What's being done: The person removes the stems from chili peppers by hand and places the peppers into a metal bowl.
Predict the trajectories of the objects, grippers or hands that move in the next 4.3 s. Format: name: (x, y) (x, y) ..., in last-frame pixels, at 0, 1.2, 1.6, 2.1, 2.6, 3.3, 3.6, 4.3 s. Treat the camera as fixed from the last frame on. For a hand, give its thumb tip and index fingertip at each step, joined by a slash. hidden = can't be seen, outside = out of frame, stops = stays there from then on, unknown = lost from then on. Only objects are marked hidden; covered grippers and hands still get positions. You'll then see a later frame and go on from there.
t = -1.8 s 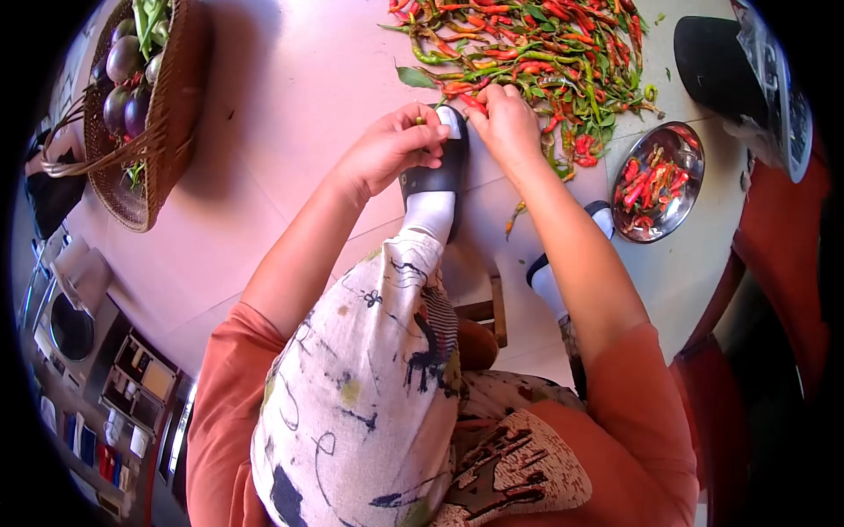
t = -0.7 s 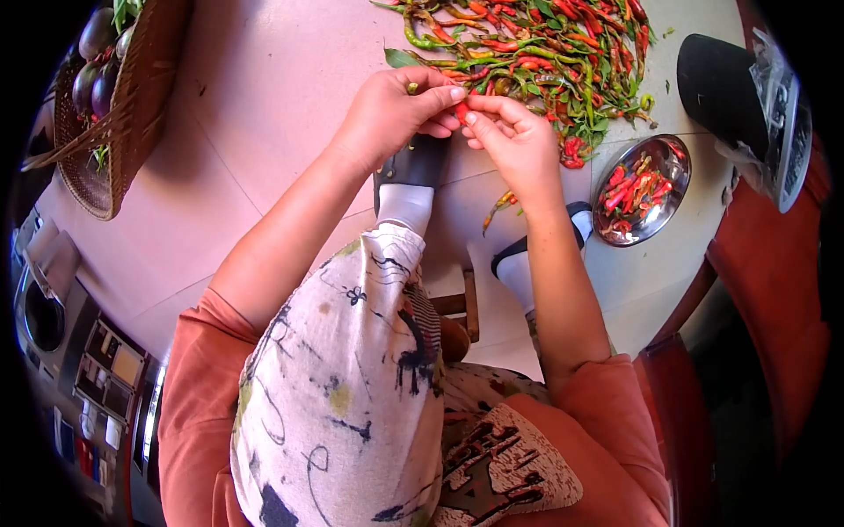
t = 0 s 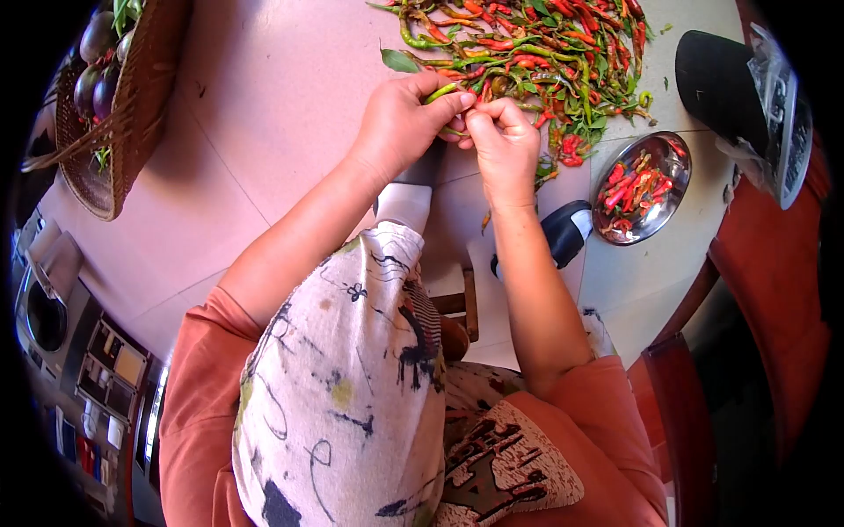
short red chili pepper: hidden hidden hidden hidden hidden (417, 152) (420, 156) (419, 170)
long curved red chili pepper: hidden (470, 114) (461, 123) (444, 139) (455, 124) (476, 125) (473, 140) (463, 138)
slender green chili piece: (442, 91) hidden (436, 90) (435, 101) (397, 134) (395, 151) (395, 153) (403, 139)
left hand: (470, 95)/(471, 100) (415, 82)/(424, 87) (465, 94)/(471, 106) (467, 117)/(468, 121) (446, 116)/(458, 132) (437, 120)/(465, 134) (443, 133)/(462, 143) (454, 140)/(467, 162)
right hand: (467, 111)/(468, 113) (471, 82)/(488, 83) (496, 87)/(498, 100) (496, 98)/(496, 111) (498, 104)/(495, 103) (527, 81)/(530, 102) (487, 91)/(500, 107) (448, 75)/(457, 103)

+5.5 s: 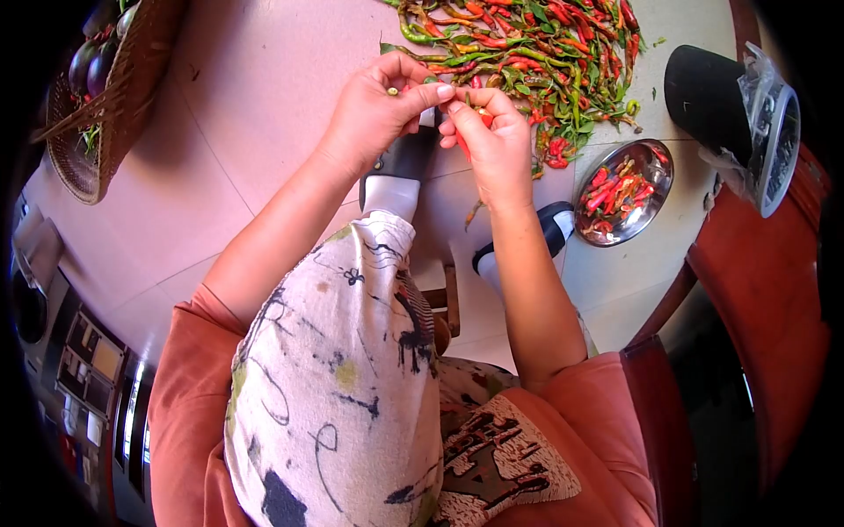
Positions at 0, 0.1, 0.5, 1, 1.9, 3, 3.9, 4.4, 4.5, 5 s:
short red chili pepper: hidden hidden (430, 88) (456, 98) hidden hidden hidden hidden hidden hidden
slender green chili piece: (393, 92) (399, 96) (381, 131) (439, 109) (610, 129) hidden hidden hidden hidden hidden
thin withered green-brown chili pepper: hidden hidden hidden (533, 193) hidden hidden (508, 183) (502, 176) (503, 186) (488, 166)
thin shriveled orange chili pepper: (485, 199) (485, 199) (485, 199) (485, 199) (485, 199) (485, 199) (485, 199) (479, 150) (479, 150) hidden
left hand: (447, 85)/(432, 87) (451, 92)/(432, 92) (415, 81)/(423, 90) (464, 62)/(490, 68) (635, 133)/(627, 151) unknown
right hand: (453, 102)/(453, 96) (455, 104)/(455, 103) (548, 125)/(545, 118) unknown

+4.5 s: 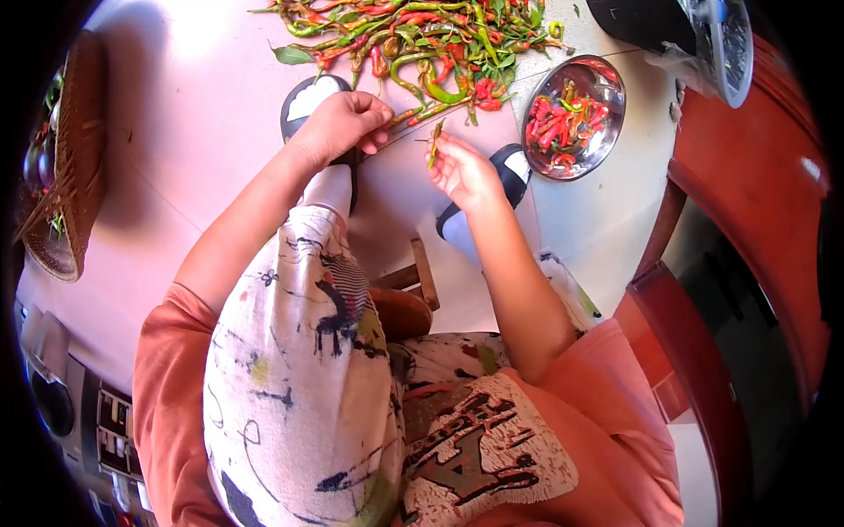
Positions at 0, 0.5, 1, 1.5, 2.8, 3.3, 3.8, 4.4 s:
thin withered green-brown chili pepper: (435, 144) (399, 126) (374, 101) (362, 125) (418, 101) (397, 104) stops
left hand: (388, 116)/(389, 122) (373, 93)/(392, 97) (353, 79)/(374, 75) (366, 91)/(376, 105) (388, 137)/(392, 127) (360, 125)/(380, 130) (369, 124)/(370, 121) (353, 129)/(354, 118)
right hand: (440, 139)/(440, 134) (412, 119)/(398, 114) (389, 117)/(375, 123) (387, 91)/(380, 90) (416, 99)/(409, 106) (414, 94)/(408, 82) (384, 109)/(380, 97) (378, 117)/(382, 113)

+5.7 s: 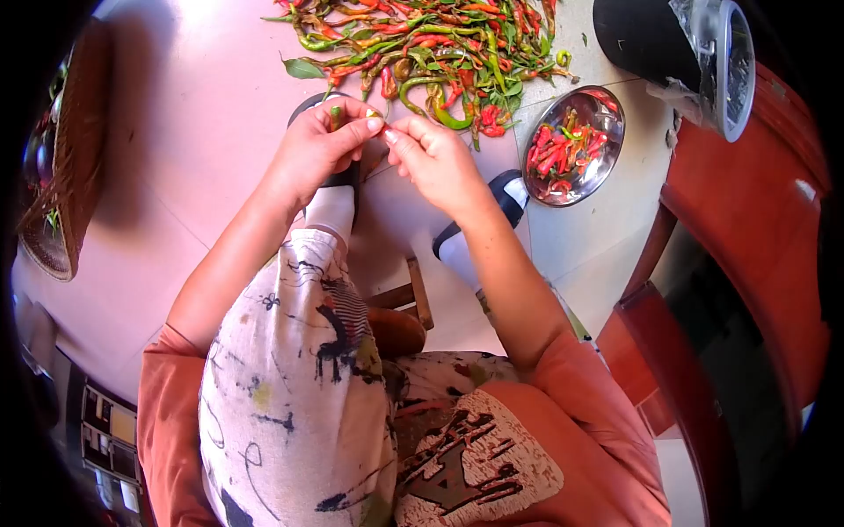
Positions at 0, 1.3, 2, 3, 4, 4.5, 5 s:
thick green chili pepper with pale blemish: (448, 116) (391, 96) (388, 134) (360, 152) (331, 143) (297, 134) (331, 131)
thin shriveled orange chili pepper: hidden hidden hidden hidden (385, 143) (383, 152) (406, 84)
left hand: (376, 121)/(376, 123) (387, 114)/(394, 120) (374, 126)/(384, 151) (372, 126)/(373, 152) (315, 122)/(358, 127) (325, 113)/(322, 129) (369, 122)/(378, 116)
right hand: (389, 136)/(387, 145) (395, 135)/(397, 130) (466, 65)/(458, 50) (405, 148)/(392, 119) unknown

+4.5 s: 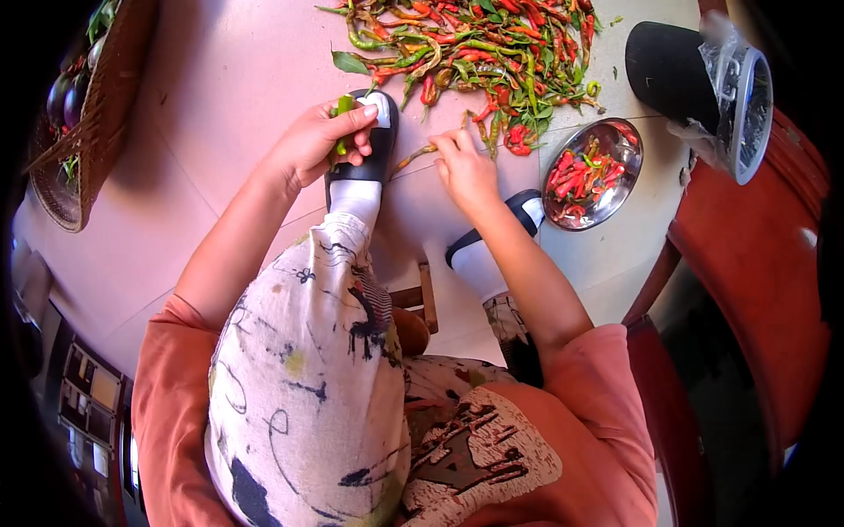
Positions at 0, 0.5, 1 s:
thick green chili pepper with pale blemish: (344, 123) (380, 126) (379, 126)
thin shriveled orange chili pepper: (419, 154) (463, 94) (443, 97)
left hand: (373, 108)/(367, 123) (416, 123)/(422, 120) (419, 129)/(419, 129)
right hand: (439, 161)/(437, 146) (455, 125)/(451, 119) (443, 117)/(432, 97)

